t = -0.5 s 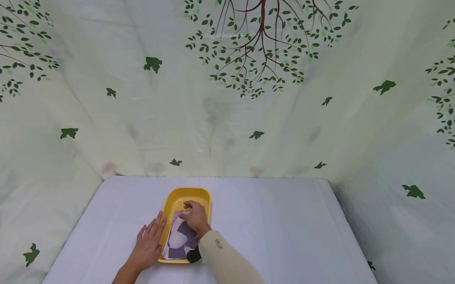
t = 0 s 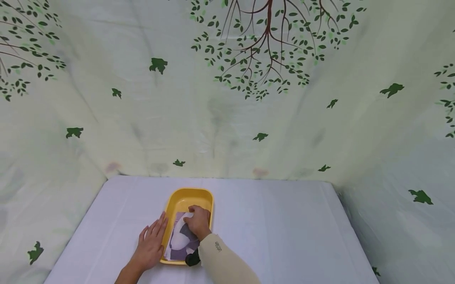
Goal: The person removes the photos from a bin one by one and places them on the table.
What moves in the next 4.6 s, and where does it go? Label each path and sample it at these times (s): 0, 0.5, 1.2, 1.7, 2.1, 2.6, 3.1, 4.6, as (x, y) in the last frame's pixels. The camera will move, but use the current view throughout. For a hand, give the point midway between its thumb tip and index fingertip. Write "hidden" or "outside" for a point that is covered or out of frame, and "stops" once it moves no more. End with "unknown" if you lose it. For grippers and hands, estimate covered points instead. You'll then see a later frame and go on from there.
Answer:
panda plush photo: (183, 237) (183, 237) (183, 237) (183, 237) (186, 232) (207, 207) (235, 208) (227, 218)
right hand: (180, 213) (178, 213) (177, 211) (176, 214) (180, 208) (207, 184) (231, 187) (208, 194)

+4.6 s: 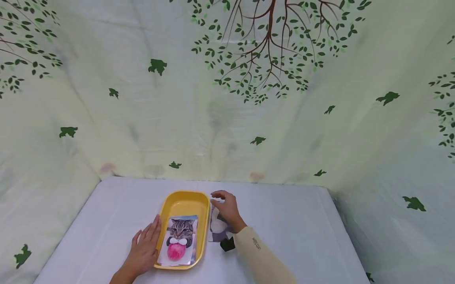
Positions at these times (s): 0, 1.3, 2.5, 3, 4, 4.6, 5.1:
photo of tabby cat with pink bubble: (178, 240) (178, 240) (176, 242) (176, 242) (184, 233) (213, 210) (245, 213)
right hand: (204, 197) (173, 217) (169, 220) (169, 219) (179, 210) (214, 188) (241, 193)

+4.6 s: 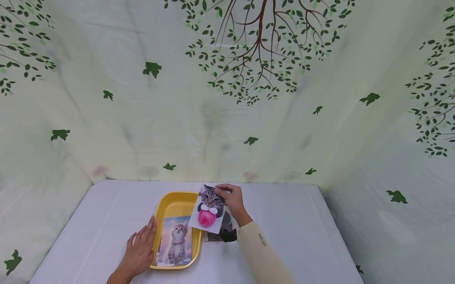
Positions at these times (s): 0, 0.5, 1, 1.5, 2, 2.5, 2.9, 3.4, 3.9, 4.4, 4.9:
photo of tabby cat with pink bubble: (208, 209) (239, 211) (247, 221) stops
right hand: (208, 188) (235, 193) (241, 204) (239, 204) (236, 198) (202, 203) (177, 209) (166, 214) (169, 217) stops

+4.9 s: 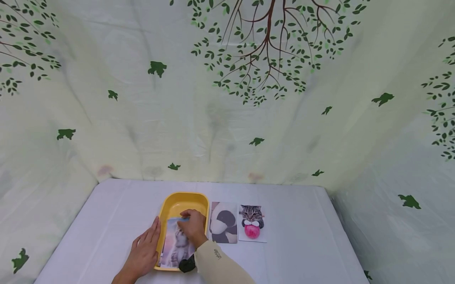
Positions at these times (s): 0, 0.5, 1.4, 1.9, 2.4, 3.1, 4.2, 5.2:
photo of kitten against pastel sky: (178, 243) (179, 241) (184, 232) (202, 217) (236, 219) (281, 224) (283, 228) (283, 228)
right hand: (173, 218) (171, 218) (180, 207) (202, 193) (234, 195) (273, 203) (275, 204) (202, 213)

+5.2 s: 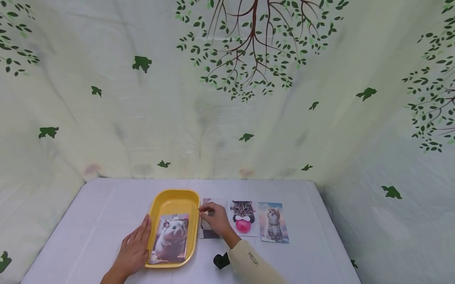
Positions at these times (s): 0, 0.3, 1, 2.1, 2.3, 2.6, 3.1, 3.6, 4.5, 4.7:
right hand: (193, 211) (176, 213) (162, 219) (160, 223) (160, 222) (161, 221) (161, 221) (159, 222) stops

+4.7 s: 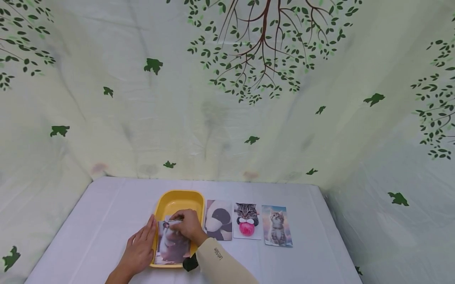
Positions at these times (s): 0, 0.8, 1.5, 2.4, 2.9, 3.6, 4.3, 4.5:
photo of white hamster: (173, 241) (175, 238) (181, 224) (247, 211) (286, 223) (310, 233) (305, 231) (305, 231)
right hand: (163, 223) (165, 219) (177, 202) (243, 189) (280, 203) (300, 215) stops

